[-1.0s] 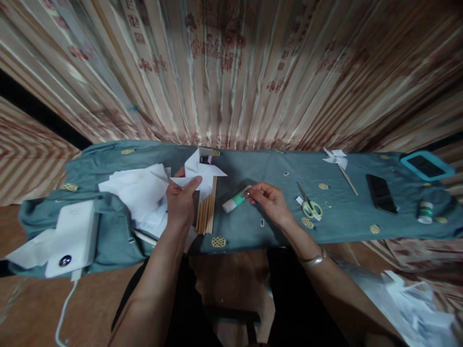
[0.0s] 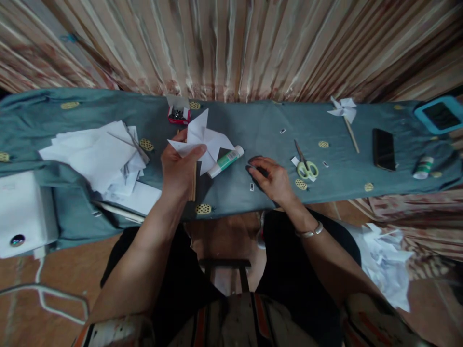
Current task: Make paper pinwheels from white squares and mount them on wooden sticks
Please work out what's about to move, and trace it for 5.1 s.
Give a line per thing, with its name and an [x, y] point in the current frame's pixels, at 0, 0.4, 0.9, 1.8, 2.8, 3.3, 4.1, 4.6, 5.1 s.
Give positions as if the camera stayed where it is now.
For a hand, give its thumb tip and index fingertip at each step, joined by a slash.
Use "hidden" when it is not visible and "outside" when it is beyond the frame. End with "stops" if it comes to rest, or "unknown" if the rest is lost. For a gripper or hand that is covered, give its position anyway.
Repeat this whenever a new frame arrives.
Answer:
white paper pinwheel: [203, 144] [209, 147] [198, 147] [193, 141] hidden hidden [256, 164] [270, 174] [271, 178]
left hand: [209, 146]/[196, 132] [220, 149]/[200, 125] [207, 153]/[195, 137] [197, 151]/[186, 131] unknown
right hand: [250, 169]/[247, 168] [250, 171]/[246, 172] [253, 172]/[248, 172] [262, 176]/[258, 173] [262, 174]/[262, 173] [257, 172]/[261, 175] [272, 175]/[271, 175] [287, 184]/[288, 184] [280, 187]/[279, 186]

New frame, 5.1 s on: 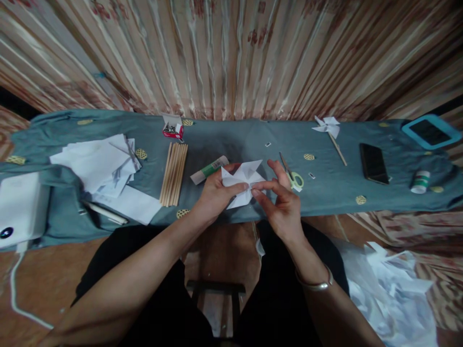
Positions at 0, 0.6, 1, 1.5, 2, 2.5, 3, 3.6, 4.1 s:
left hand: [252, 186]/[246, 169] [245, 188]/[240, 170] stops
right hand: [254, 192]/[253, 190] [248, 193]/[245, 194] [247, 196]/[242, 196] [248, 193]/[245, 193] [248, 193]/[245, 193] [247, 194]/[245, 194] [247, 193]/[245, 194] [245, 191]/[245, 192] [243, 191]/[251, 180]

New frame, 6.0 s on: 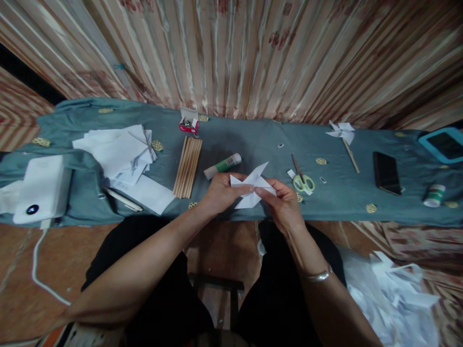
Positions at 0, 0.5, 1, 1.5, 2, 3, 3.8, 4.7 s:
white paper pinwheel: [253, 185] [252, 185] [253, 186] [252, 187] [256, 183] [301, 182] [291, 182] [257, 196]
wooden stick: hidden hidden hidden hidden hidden hidden [195, 157] [255, 191]
right hand: [255, 189]/[258, 186] [254, 191]/[257, 187] [254, 191]/[257, 188] [253, 191]/[252, 188] [258, 186]/[259, 182] [303, 184]/[303, 179] [297, 186]/[293, 179] [269, 202]/[265, 197]

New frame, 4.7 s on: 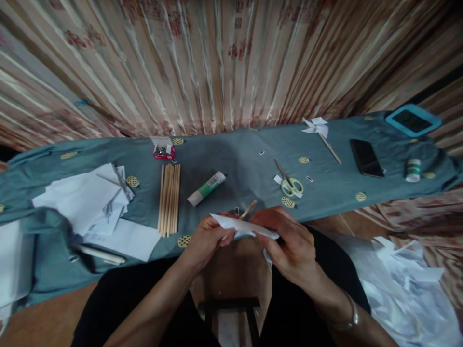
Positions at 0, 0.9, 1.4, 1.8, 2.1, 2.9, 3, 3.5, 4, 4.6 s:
white paper pinwheel: [245, 227] [246, 228] [247, 227] [248, 227] [249, 212] [231, 216] [226, 222] [218, 235] [222, 233] [222, 233]
wooden stick: [245, 214] [251, 219] [252, 220] [241, 225] [232, 229] [211, 239] [205, 247] [207, 269] [208, 292] [213, 295]
left hand: [239, 229]/[239, 230] [237, 234]/[234, 237] [240, 233]/[231, 240] [234, 231]/[227, 242] [237, 224]/[231, 240] [226, 235]/[225, 230] [222, 243]/[221, 238] [216, 258]/[217, 260] [220, 259]/[218, 259] [223, 258]/[221, 259]
right hand: [259, 230]/[253, 228] [265, 228]/[254, 221] [265, 228]/[257, 223] [261, 226]/[255, 222] [254, 212]/[254, 215] [234, 219]/[235, 213] [227, 225]/[230, 220] [222, 233]/[225, 232] [225, 229]/[225, 227] [225, 231]/[226, 229]

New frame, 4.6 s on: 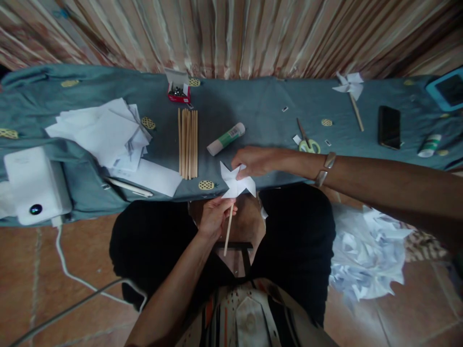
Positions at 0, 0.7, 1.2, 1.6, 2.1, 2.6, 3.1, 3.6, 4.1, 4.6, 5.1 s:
white paper pinwheel: [237, 181] [236, 180] [236, 181] [242, 175] [255, 144] [261, 132] [261, 131] [258, 132] [267, 121] [263, 112] [261, 106]
wooden stick: [229, 225] [230, 224] [230, 225] [229, 223] [229, 182] [243, 151] [243, 152] [241, 152] [245, 146] [243, 139] [240, 141]
left hand: [239, 198]/[235, 201] [239, 197]/[235, 199] [238, 198]/[236, 198] [244, 195]/[239, 197] [254, 160]/[248, 160] [255, 149]/[250, 150] [255, 148]/[248, 149] [251, 148]/[246, 152] [249, 148]/[245, 149] [245, 144]/[241, 145] [245, 143]/[241, 140]
right hand: [240, 179]/[240, 178] [239, 178]/[238, 177] [238, 178]/[240, 177] [243, 176]/[247, 173] [262, 142]/[258, 142] [265, 131]/[264, 134] [266, 130]/[262, 132] [260, 132]/[259, 131] [272, 118]/[269, 123] [283, 109]/[278, 119] [275, 117]/[268, 122]

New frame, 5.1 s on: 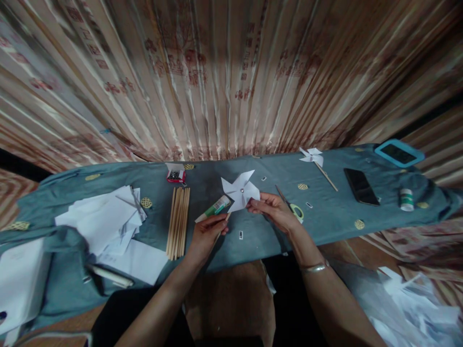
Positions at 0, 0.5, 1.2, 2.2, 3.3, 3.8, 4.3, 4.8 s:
right hand: [252, 201]/[249, 201] [254, 198]/[258, 203] [247, 212]/[247, 217] [253, 202]/[256, 203] [261, 204]/[261, 211] [258, 196]/[259, 198] [251, 203]/[252, 205] [241, 213]/[240, 214]

